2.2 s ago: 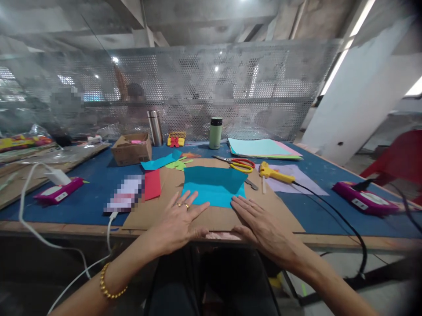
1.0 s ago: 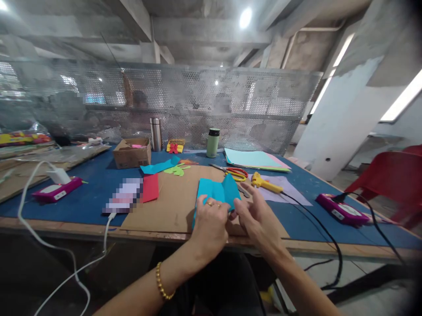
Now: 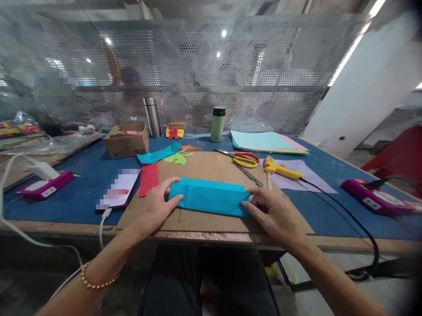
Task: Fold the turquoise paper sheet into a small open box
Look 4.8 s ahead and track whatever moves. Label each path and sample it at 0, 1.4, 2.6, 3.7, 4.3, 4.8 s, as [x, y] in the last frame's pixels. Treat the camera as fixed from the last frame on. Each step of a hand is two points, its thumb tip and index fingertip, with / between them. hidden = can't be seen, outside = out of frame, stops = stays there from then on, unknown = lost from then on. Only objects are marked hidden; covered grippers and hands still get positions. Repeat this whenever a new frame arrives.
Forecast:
left hand: [182, 194]/[180, 180] [180, 196]/[173, 205] [182, 201]/[199, 194] [185, 202]/[207, 197] [189, 202]/[209, 196] [190, 203]/[209, 198]
right hand: [242, 201]/[244, 201] [236, 205]/[247, 214] [236, 206]/[235, 200] [239, 205]/[239, 188] [229, 225]/[217, 203] [211, 235]/[208, 207]

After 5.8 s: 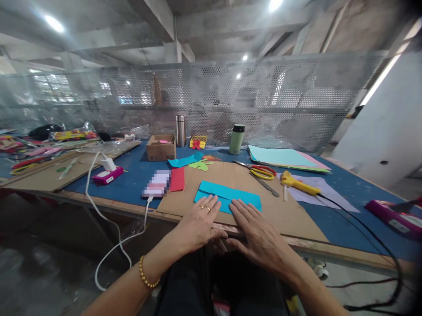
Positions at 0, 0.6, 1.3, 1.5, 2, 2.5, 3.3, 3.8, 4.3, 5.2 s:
left hand: [228, 236]/[221, 203] [223, 235]/[217, 206] [215, 234]/[208, 204] [229, 236]/[220, 209] [226, 232]/[226, 211] [225, 231]/[231, 213] [244, 216]/[236, 217] [234, 217]/[229, 217] [207, 208]/[203, 205] [240, 236]/[238, 220]
right hand: [230, 238]/[228, 207] [230, 238]/[228, 207] [234, 238]/[228, 207] [233, 238]/[228, 207] [236, 237]/[232, 224] [275, 242]/[266, 236] [255, 224]/[252, 229] [254, 224]/[255, 232] [254, 224]/[252, 230] [254, 225]/[251, 230]

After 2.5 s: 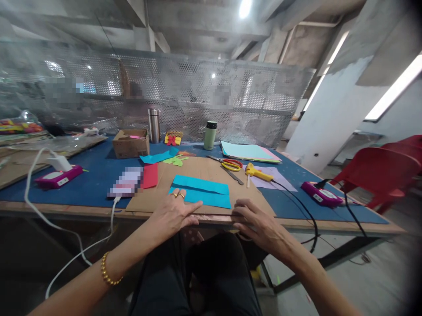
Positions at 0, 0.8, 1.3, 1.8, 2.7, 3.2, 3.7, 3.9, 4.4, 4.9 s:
left hand: [197, 219]/[203, 202] [214, 203]/[207, 205] [205, 205]/[201, 205] [181, 200]/[177, 197] [210, 221]/[209, 208] [208, 222]/[211, 208] [202, 228]/[199, 188] [203, 227]/[201, 191] [194, 234]/[195, 192] [202, 215]/[190, 196]
right hand: [237, 221]/[231, 217] [222, 209]/[220, 214] [221, 208]/[222, 215] [222, 208]/[220, 214] [221, 210]/[219, 215] [208, 216]/[209, 195] [208, 218]/[210, 196] [203, 218]/[207, 196] [217, 218]/[225, 196] [201, 209]/[203, 192]

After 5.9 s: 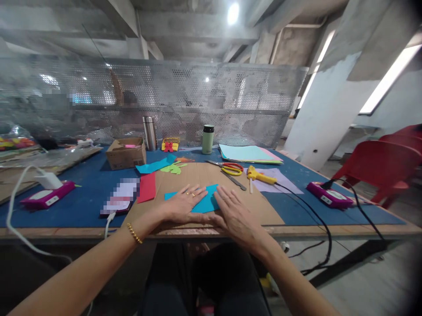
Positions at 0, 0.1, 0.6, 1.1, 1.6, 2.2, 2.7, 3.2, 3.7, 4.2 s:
left hand: [210, 220]/[209, 193] [210, 220]/[208, 192] [209, 219]/[208, 192] [209, 218]/[208, 193] [207, 211]/[209, 194] [208, 213]/[209, 193] [207, 213]/[209, 192] [207, 212]/[210, 192] [224, 231]/[215, 202] [210, 255]/[195, 216]
right hand: [213, 215]/[215, 196] [209, 216]/[211, 199] [217, 221]/[214, 204] [218, 219]/[214, 204] [217, 219]/[214, 204] [216, 225]/[218, 209] [211, 223]/[213, 198] [197, 228]/[202, 197] [205, 227]/[201, 201] [199, 234]/[203, 198]

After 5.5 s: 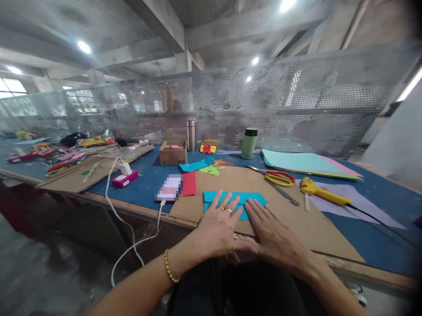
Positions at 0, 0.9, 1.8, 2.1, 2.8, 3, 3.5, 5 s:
left hand: [259, 251]/[246, 206] [244, 263]/[242, 213] [242, 256]/[243, 213] [240, 244]/[242, 210] [247, 220]/[231, 217] [244, 223]/[232, 218] [234, 220]/[228, 216] unknown
right hand: [242, 238]/[243, 205] [248, 219]/[261, 228] [256, 208]/[254, 206] [253, 212]/[250, 206] [251, 223]/[249, 223] [251, 223]/[248, 221] [251, 222]/[247, 220] [242, 215]/[229, 212]

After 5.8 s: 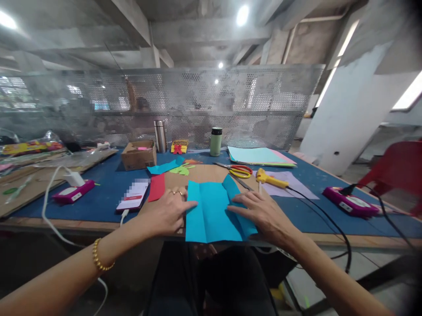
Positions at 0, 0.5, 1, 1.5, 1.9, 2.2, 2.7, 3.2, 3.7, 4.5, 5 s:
turquoise paper sheet: [218, 210] [220, 205] [219, 195] [218, 190] [218, 192] [218, 192] [218, 191] [218, 191] stops
left hand: [184, 215]/[200, 206] [190, 222]/[203, 221] [201, 208]/[201, 205] [199, 184]/[195, 191] [198, 185]/[195, 187] [198, 184]/[196, 185] [198, 183]/[195, 186] [197, 184]/[192, 178] [196, 184]/[196, 181] [208, 190]/[220, 187] [208, 190]/[219, 188]
right hand: [245, 235]/[228, 211] [250, 226]/[242, 213] [243, 206]/[243, 210] [237, 190]/[241, 194] [237, 190]/[243, 194] [237, 190]/[242, 192] [237, 189]/[242, 191] [236, 189]/[242, 191] [235, 190]/[242, 190] [225, 207]/[219, 198] [232, 204]/[227, 193]

